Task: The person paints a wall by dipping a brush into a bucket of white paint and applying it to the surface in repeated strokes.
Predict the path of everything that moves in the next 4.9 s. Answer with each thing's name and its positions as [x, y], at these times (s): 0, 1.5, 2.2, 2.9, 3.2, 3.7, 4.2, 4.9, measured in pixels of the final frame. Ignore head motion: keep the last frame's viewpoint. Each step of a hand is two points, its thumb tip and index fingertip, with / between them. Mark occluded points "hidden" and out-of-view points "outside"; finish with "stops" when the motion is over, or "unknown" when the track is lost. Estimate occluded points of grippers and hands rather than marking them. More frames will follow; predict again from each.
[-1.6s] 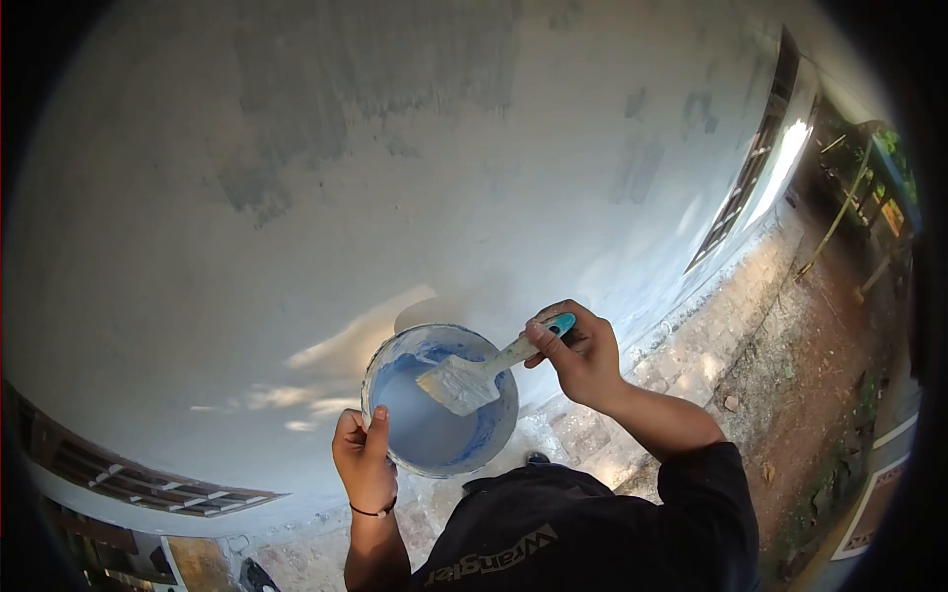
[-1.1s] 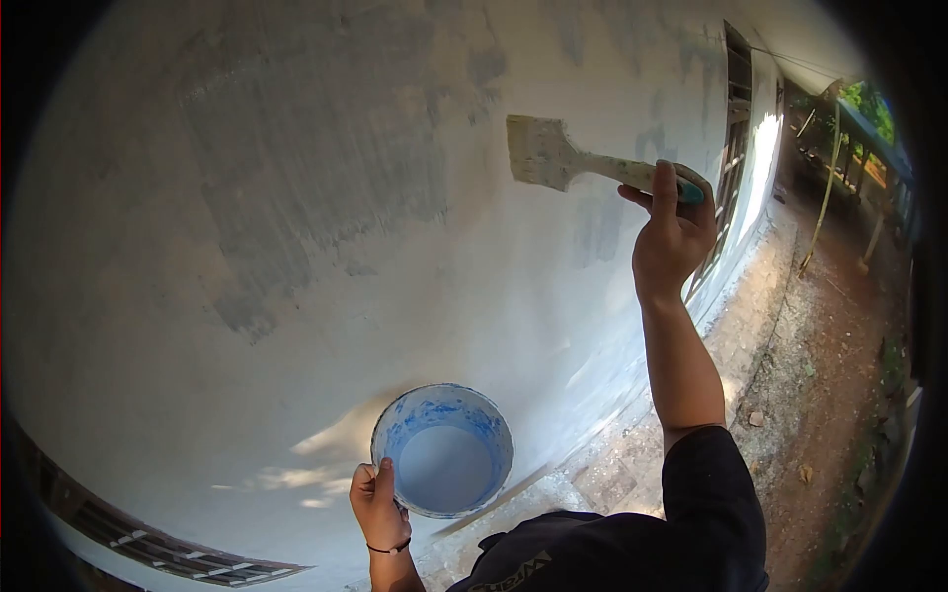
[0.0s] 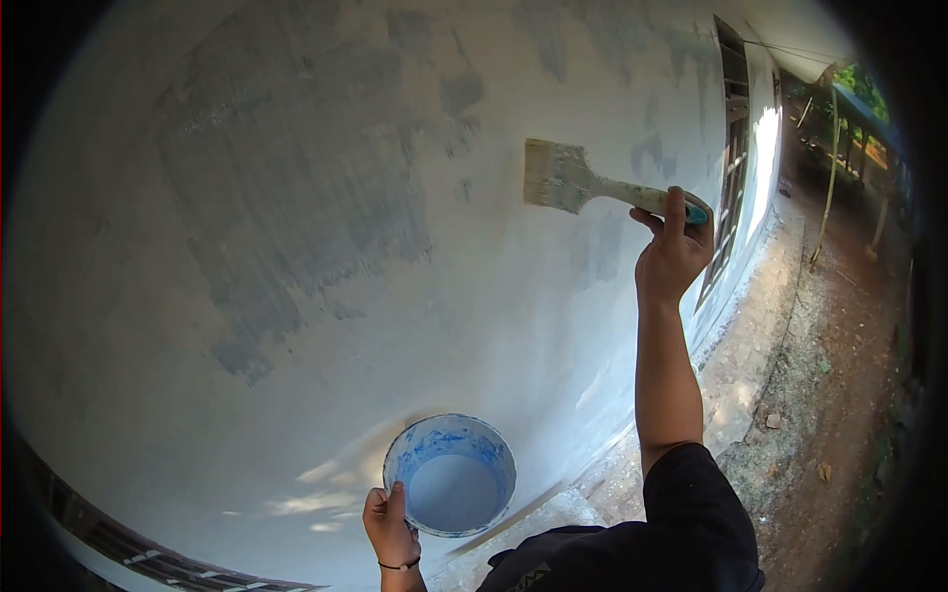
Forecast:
blue-stained paint bucket: [449, 475] [422, 490] [422, 493] [415, 476] [412, 479] [406, 482] [416, 480] [430, 478]
wide paintbrush with teal handle tip: [607, 188] [425, 492] [425, 498] [515, 336] [526, 329] [444, 375] [532, 310] [491, 427]
left hand: [395, 482]/[391, 507] [382, 499]/[374, 522] [383, 503]/[377, 521] [367, 489]/[366, 515] [363, 490]/[362, 514] [357, 490]/[360, 510] [367, 486]/[364, 509] [377, 490]/[372, 512]
right hand: [678, 192]/[672, 191] [435, 495]/[431, 481] [436, 507]/[431, 491] [582, 331]/[577, 326] [588, 349]/[591, 342] [459, 410]/[466, 405] [592, 318]/[592, 313] [540, 414]/[542, 401]

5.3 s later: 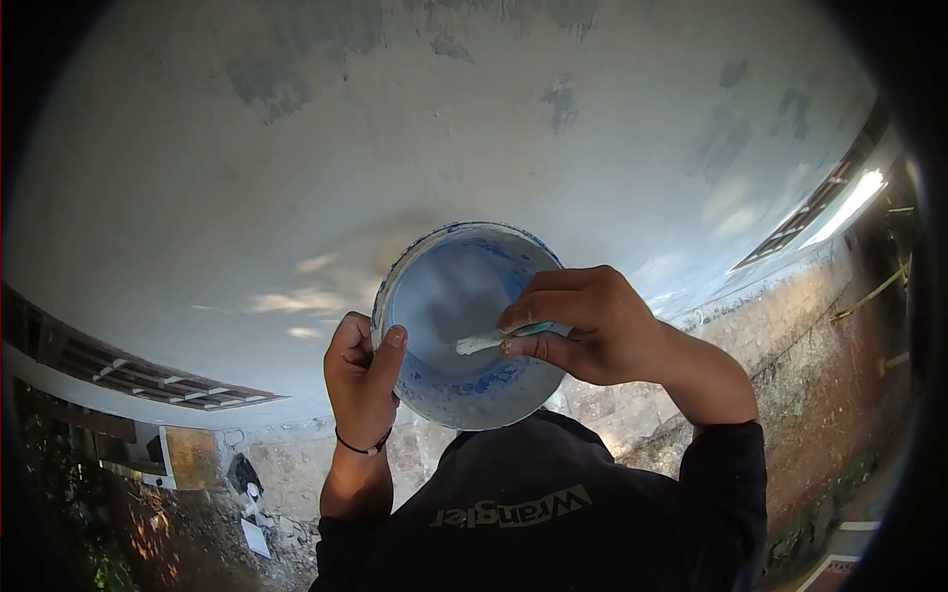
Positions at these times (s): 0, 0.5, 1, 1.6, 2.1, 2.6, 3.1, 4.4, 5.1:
blue-stained paint bucket: [472, 326] [456, 335] [443, 326] [489, 312] [557, 260] [666, 136] [760, 109] [422, 89] [406, 19]
wide paintbrush with teal handle tip: [501, 337] [449, 351] [497, 277] [529, 304] [766, 169] hidden hidden hidden hidden
left hand: [395, 325]/[377, 351] [392, 338]/[372, 362] [376, 324]/[357, 355] [389, 280]/[359, 323] [401, 171]/[367, 233] outside unknown
right hand: [512, 357]/[510, 330] [452, 364]/[450, 340] [558, 204]/[537, 219] [542, 290]/[544, 263] [820, 110]/[757, 96] unknown

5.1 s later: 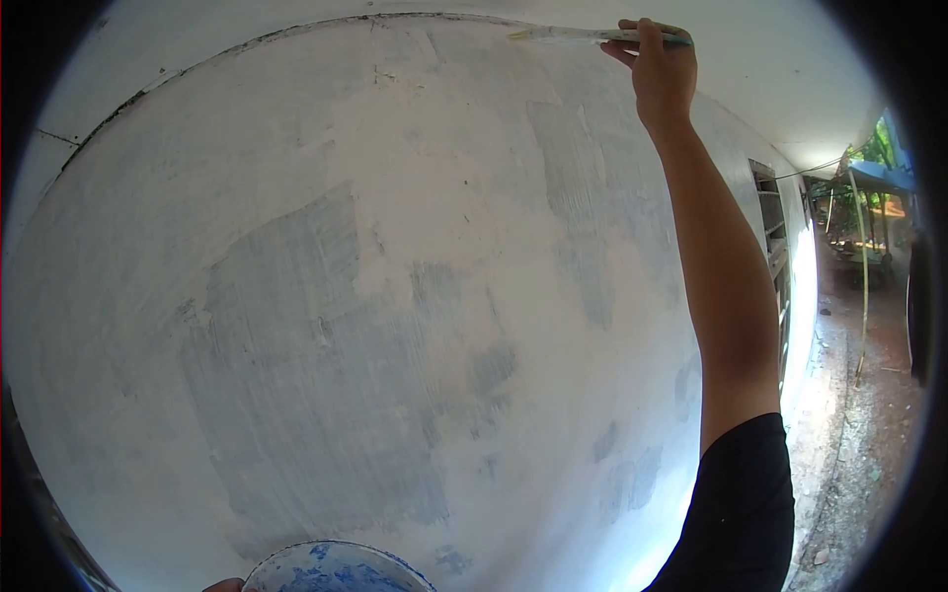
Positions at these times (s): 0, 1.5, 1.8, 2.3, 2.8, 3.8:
blue-stained paint bucket: [336, 573] outside outside outside outside outside
wide paintbrush with teal handle tip: [595, 36] [639, 139] [669, 353] outside outside outside
left hand: outside/[265, 586] outside outside outside outside outside
right hand: [643, 23]/[637, 25] [691, 130]/[688, 136] [790, 341]/[771, 339] outside outside outside

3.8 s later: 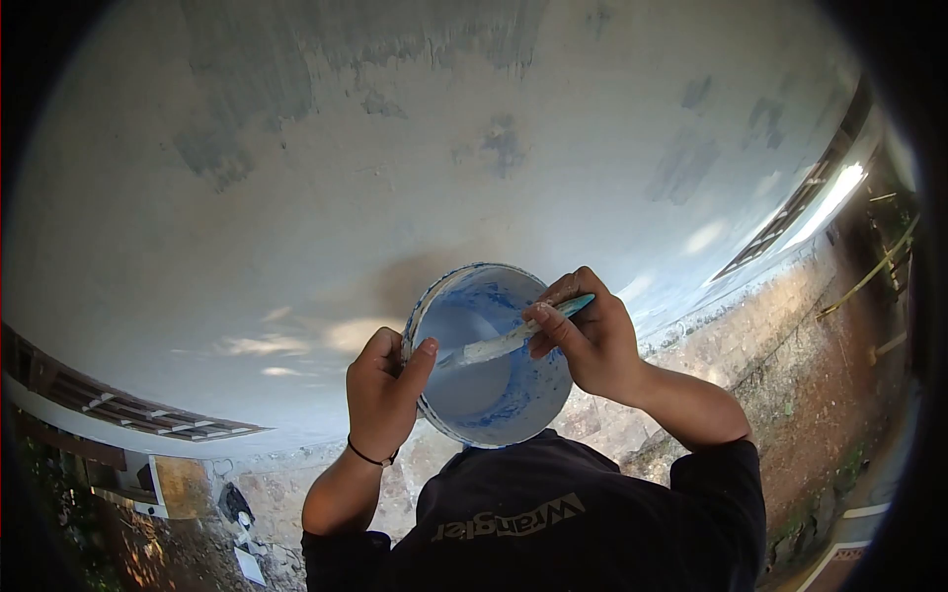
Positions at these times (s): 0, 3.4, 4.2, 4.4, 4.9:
blue-stained paint bucket: [487, 355] [393, 291] [460, 345] stops
wide paintbrush with teal handle tip: [511, 337] hidden [472, 341] [463, 347] [470, 342]
left hand: [431, 341]/[405, 371] [297, 329]/[295, 317] [415, 346]/[395, 370] stops

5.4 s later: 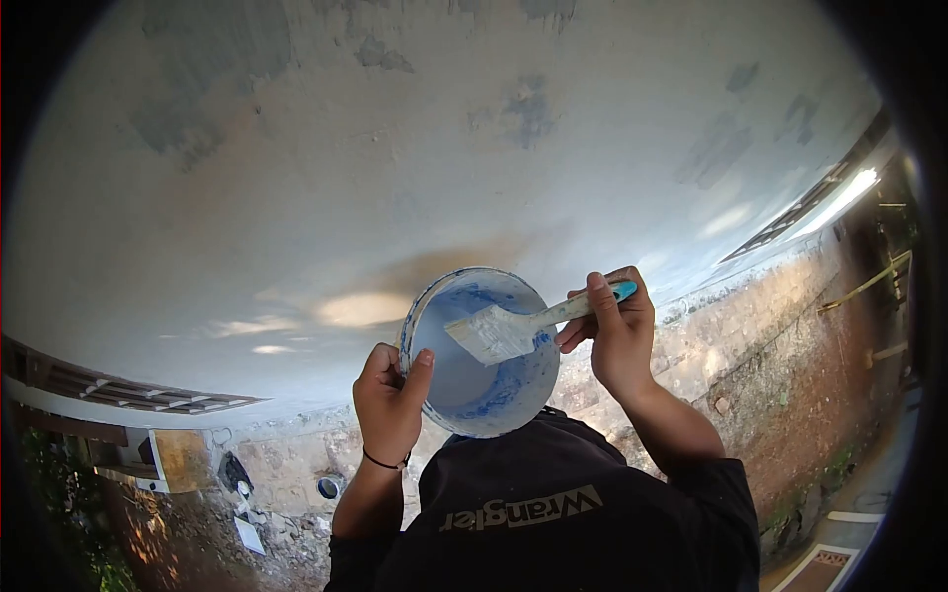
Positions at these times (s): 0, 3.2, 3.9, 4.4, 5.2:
blue-stained paint bucket: [480, 352] hidden [479, 371] stops
wide paintbrush with teal handle tip: [536, 320] hidden [522, 376] [485, 377] [514, 347]

